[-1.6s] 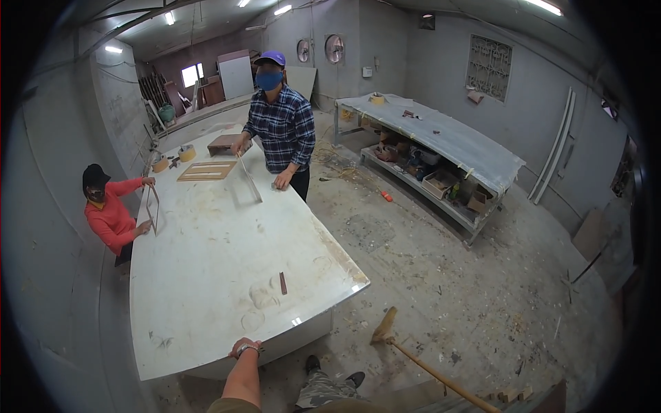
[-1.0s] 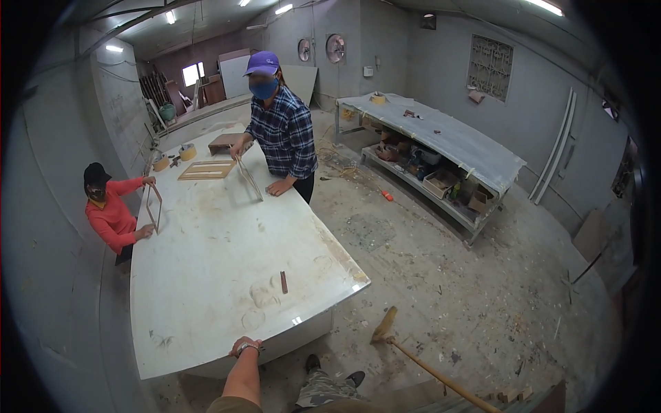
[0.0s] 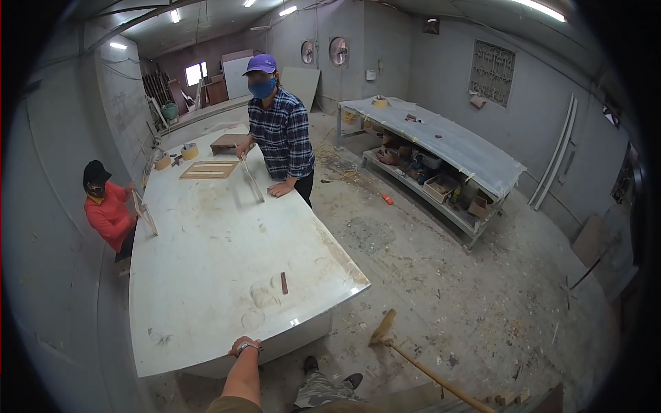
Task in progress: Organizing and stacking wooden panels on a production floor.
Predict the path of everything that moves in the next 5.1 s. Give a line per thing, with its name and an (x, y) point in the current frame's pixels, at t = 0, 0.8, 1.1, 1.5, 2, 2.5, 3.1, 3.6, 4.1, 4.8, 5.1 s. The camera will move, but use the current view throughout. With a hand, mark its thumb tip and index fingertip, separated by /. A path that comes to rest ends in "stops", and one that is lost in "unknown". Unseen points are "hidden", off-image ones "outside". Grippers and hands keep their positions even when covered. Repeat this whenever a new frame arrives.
long-handled wooden broom: (423, 369) (425, 366) (425, 366) (426, 371) (435, 380) (435, 378) (435, 376) hidden hidden hidden hidden

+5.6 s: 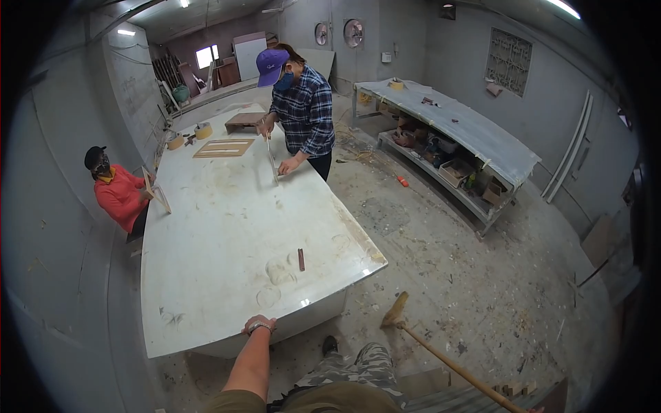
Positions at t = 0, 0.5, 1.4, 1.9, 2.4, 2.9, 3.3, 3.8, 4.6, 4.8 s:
long-handled wooden broom: (444, 357) (443, 358) (433, 353) (427, 349) (422, 346) (427, 349) stops
right hand: (539, 409)/outside (544, 409)/outside outside unknown

